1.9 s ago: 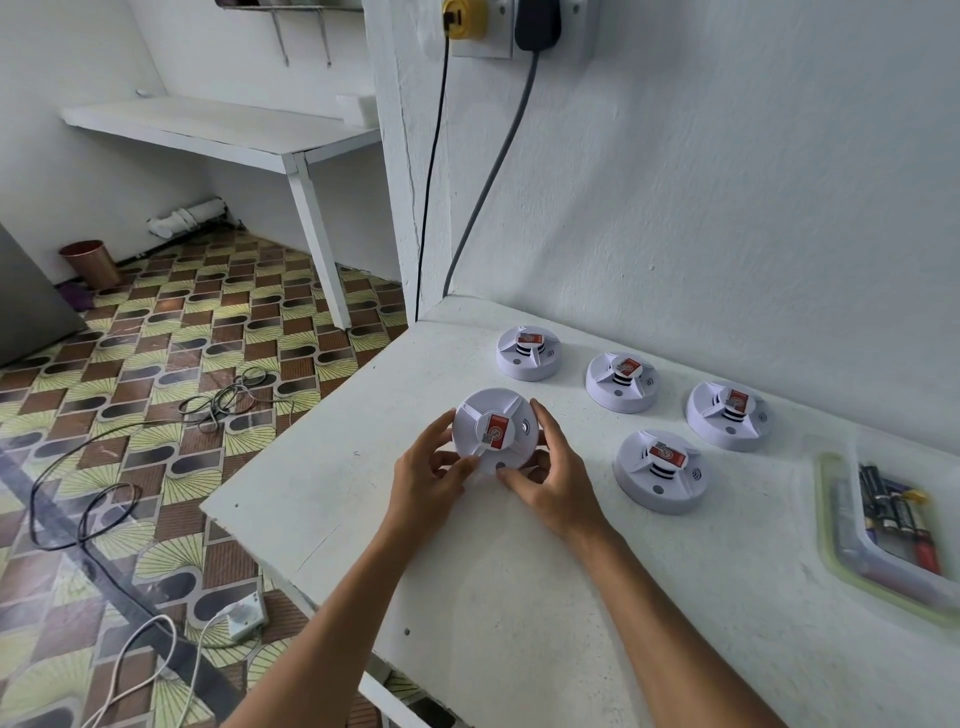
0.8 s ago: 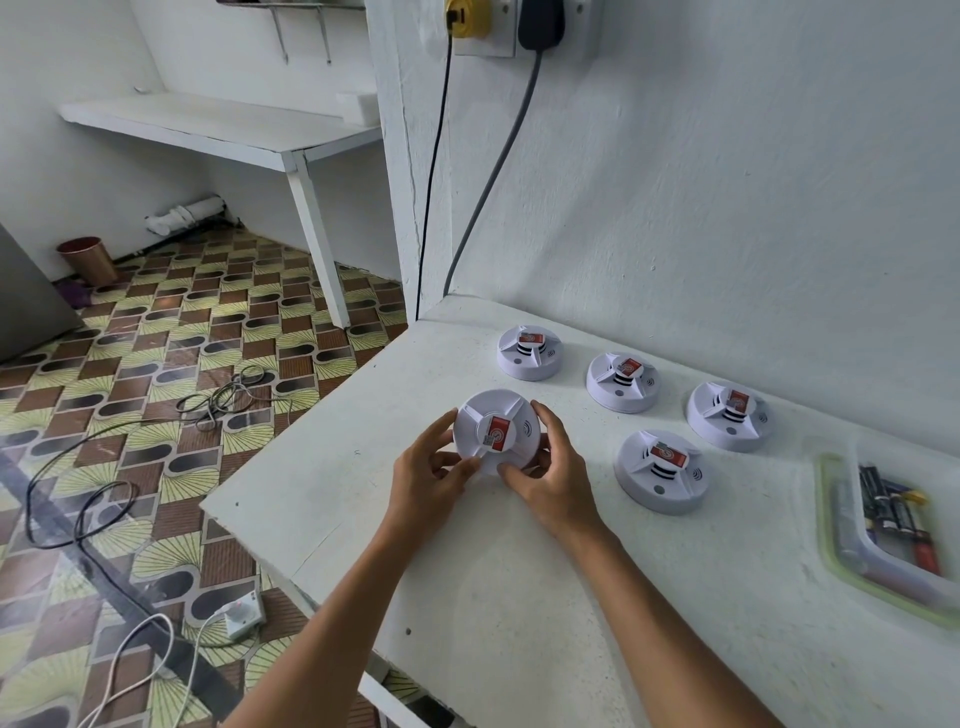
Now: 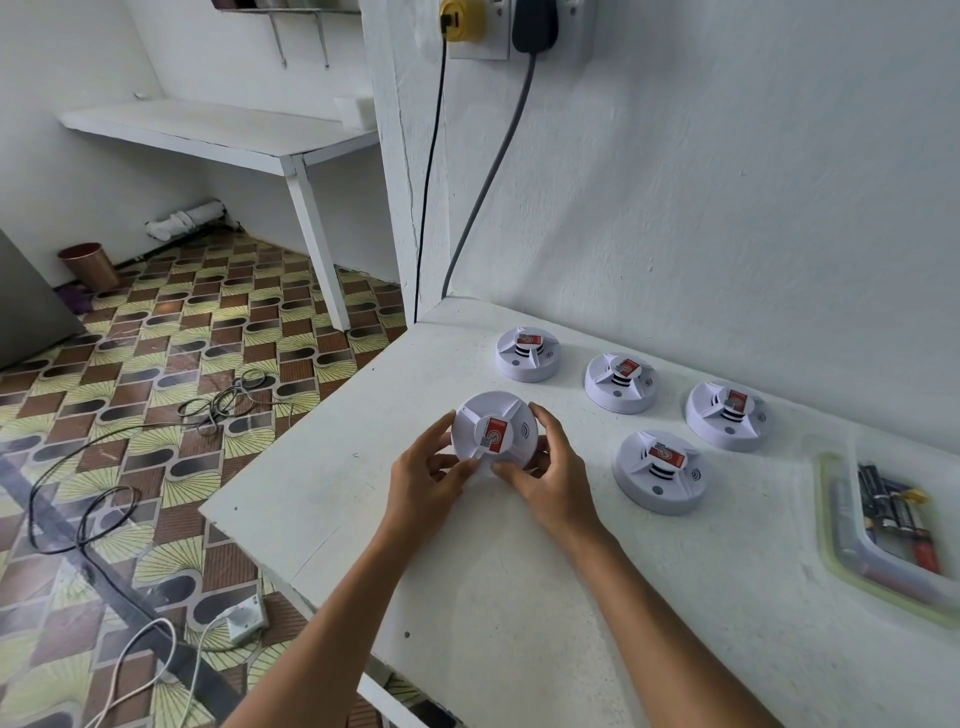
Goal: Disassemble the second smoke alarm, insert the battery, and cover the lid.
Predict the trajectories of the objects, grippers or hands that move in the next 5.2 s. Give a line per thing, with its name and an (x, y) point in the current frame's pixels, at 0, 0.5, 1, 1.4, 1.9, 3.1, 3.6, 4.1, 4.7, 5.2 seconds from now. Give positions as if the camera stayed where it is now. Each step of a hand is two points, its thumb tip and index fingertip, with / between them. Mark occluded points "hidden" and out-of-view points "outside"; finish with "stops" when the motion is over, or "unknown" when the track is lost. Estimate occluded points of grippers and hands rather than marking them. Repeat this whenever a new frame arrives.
right hand: (494, 463)/(525, 406) (489, 459)/(524, 406) (486, 466)/(524, 409) (486, 464)/(524, 410) (480, 480)/(522, 406) (489, 468)/(524, 408) (486, 489)/(523, 409) stops

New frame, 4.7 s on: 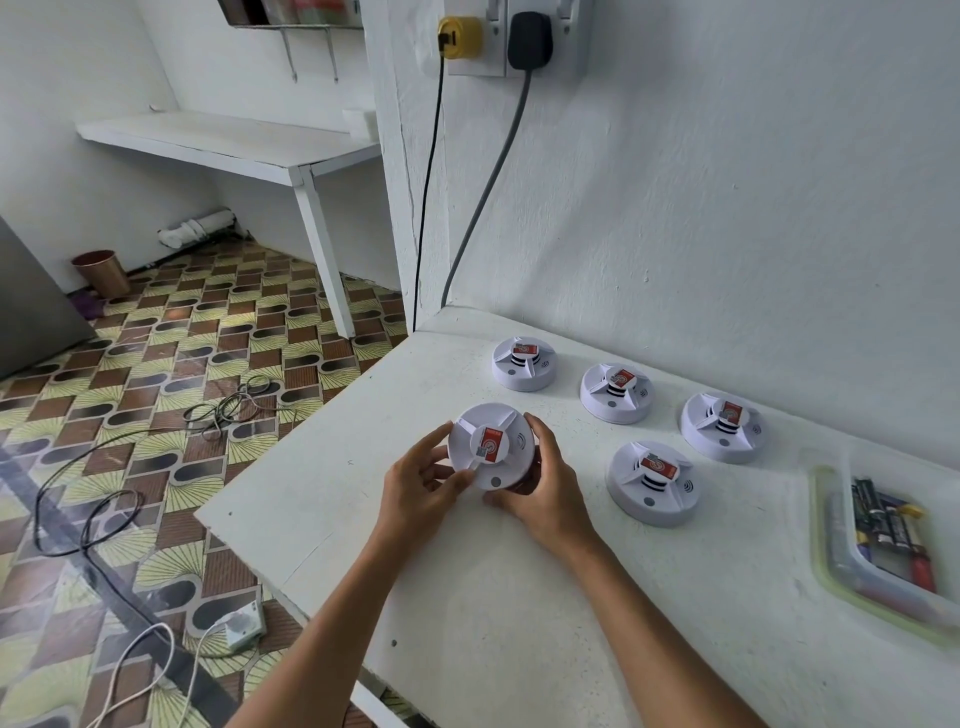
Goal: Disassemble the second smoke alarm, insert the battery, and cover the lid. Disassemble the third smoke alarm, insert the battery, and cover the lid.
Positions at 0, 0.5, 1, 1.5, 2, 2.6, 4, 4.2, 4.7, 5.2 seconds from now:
white round smoke alarm: (490, 444) (491, 445) (491, 445) (490, 445) (490, 445) (483, 453) (528, 430) (535, 430) (528, 435) (528, 435)
white round smoke alarm: (523, 363) (523, 363) (523, 363) (523, 363) (523, 363) (523, 363) (523, 363) (523, 363) (531, 358) (559, 335)
left hand: (472, 471)/(451, 422) (471, 472)/(453, 424) (471, 471)/(453, 426) (470, 471)/(452, 426) (471, 469)/(452, 425) (451, 457)/(454, 432) (539, 464)/(520, 422) (548, 459)/(529, 413) (548, 381)/(535, 341) (563, 306)/(581, 335)
right hand: (480, 493)/(516, 417) (480, 494)/(516, 416) (480, 494)/(515, 419) (480, 495)/(519, 419) (479, 492)/(518, 420) (478, 500)/(512, 434) (583, 450)/(586, 394) (604, 493)/(636, 422) (559, 398)/(578, 346) (541, 344)/(579, 301)

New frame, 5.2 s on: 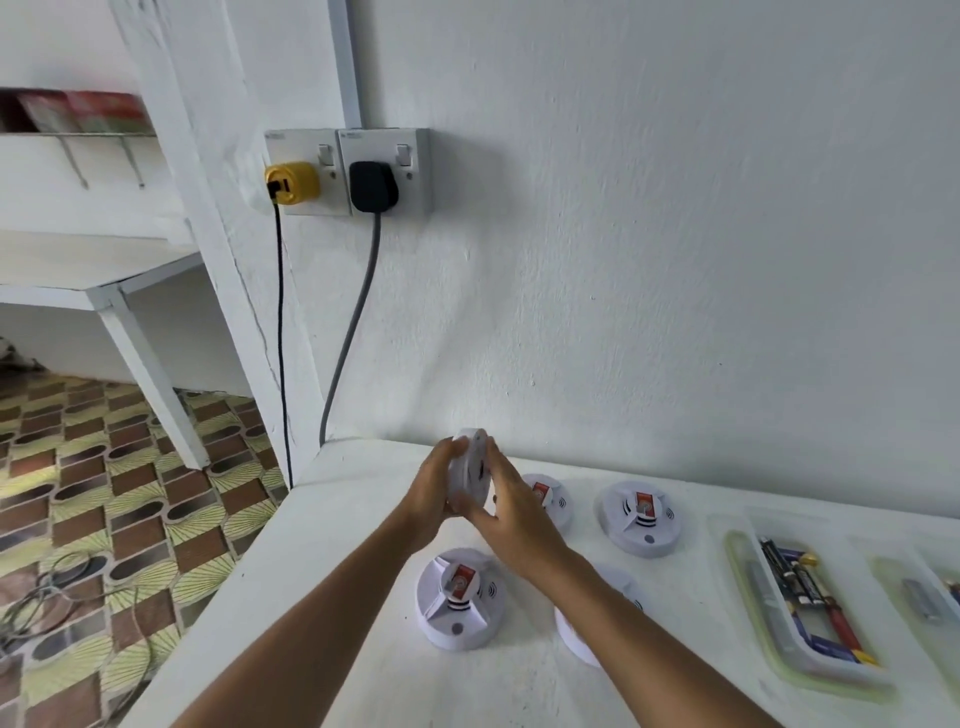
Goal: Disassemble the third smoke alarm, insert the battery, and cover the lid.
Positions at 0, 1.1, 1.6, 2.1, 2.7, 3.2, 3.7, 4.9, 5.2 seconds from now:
white round smoke alarm: (468, 471) (333, 485) (405, 475) (830, 479) outside outside outside (908, 528) (881, 534)
white mounting plate lid: hidden (418, 468) (432, 518) stops
blue AA battery: hidden (352, 496) (352, 496) (352, 496) (649, 546) (839, 578) hidden hidden hidden
black AA battery: hidden (344, 488) (344, 488) (344, 488) hidden hidden (785, 525) hidden hidden
left hand: (466, 441)/(488, 460) (306, 455)/(352, 462) (381, 444)/(424, 447) (814, 444)/(850, 455) outside outside outside (896, 481)/(921, 494) (869, 486)/(894, 501)
right hand: (453, 492)/(480, 431) (402, 497)/(424, 461) (449, 492)/(461, 446) (861, 510)/(831, 471) outside outside outside/(949, 531) (955, 595)/outside (953, 613)/(947, 620)

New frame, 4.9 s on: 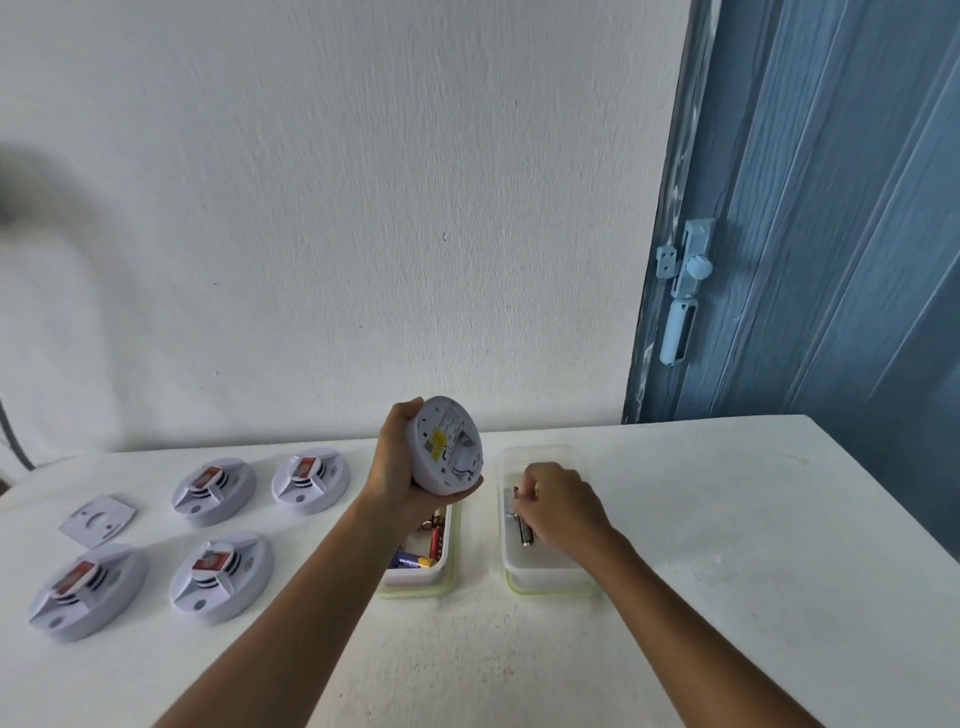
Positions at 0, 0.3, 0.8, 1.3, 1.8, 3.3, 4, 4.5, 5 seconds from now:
white round smoke alarm: (444, 446) (420, 456) (347, 463) (293, 461) (291, 459) (313, 467) (312, 465) (297, 457) (286, 461)
blue and yellow AA battery: hidden hidden hidden (294, 503) (234, 448) (198, 485) stops
blue and yellow AA battery: hidden hidden hidden (363, 551) (363, 551) hidden (322, 458) (295, 457) (296, 478)
left hand: (427, 408)/(463, 415) (402, 417)/(437, 425) (326, 424)/(363, 429) (265, 424)/(311, 425) (256, 426)/(310, 424) (286, 432)/(332, 434) (285, 428)/(332, 432) (262, 422)/(318, 429) (255, 420)/(307, 431)
right hand: (523, 493)/(528, 496) (533, 507)/(530, 515) (420, 533)/(413, 544) (379, 497)/(357, 477) (345, 445)/(327, 418) (402, 531)/(393, 524) (344, 453)/(354, 442) (293, 476)/(327, 436) (281, 462)/(295, 426)

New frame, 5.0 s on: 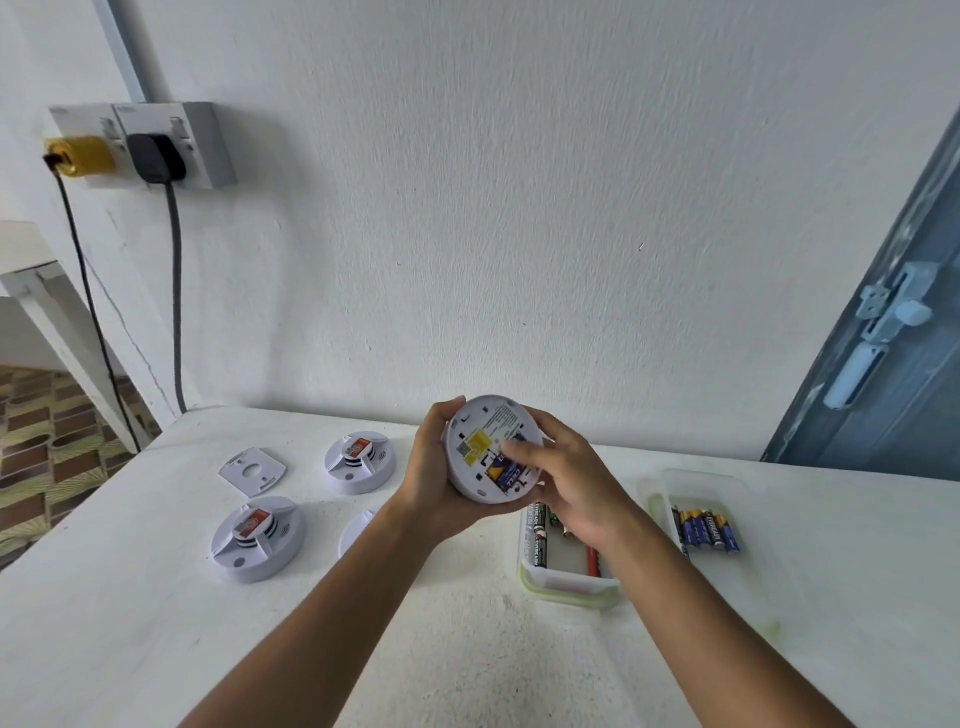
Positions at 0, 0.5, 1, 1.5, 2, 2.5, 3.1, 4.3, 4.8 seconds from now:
white round smoke alarm: (494, 449) (431, 455) (189, 476) (72, 535) (87, 530) (61, 543) (20, 531) (13, 534) outside
white mounting plate lid: (252, 471) (252, 471) (244, 470) (238, 469) (93, 507) (78, 527) (32, 528) (20, 526) (23, 505)
left hand: (464, 404)/(520, 422) (403, 412)/(458, 429) (142, 455)/(213, 449) (20, 519)/(93, 501) (38, 507)/(117, 489) (7, 516)/(100, 499) outside/(53, 488) outside/(48, 476) outside/(44, 454)
right hand: (497, 449)/(495, 415) (443, 457)/(439, 422) (270, 451)/(271, 441) (242, 488)/(251, 473) (97, 527)/(71, 493) (82, 545)/(46, 514) (64, 508)/(62, 520) outside/(32, 465) outside/(30, 471)

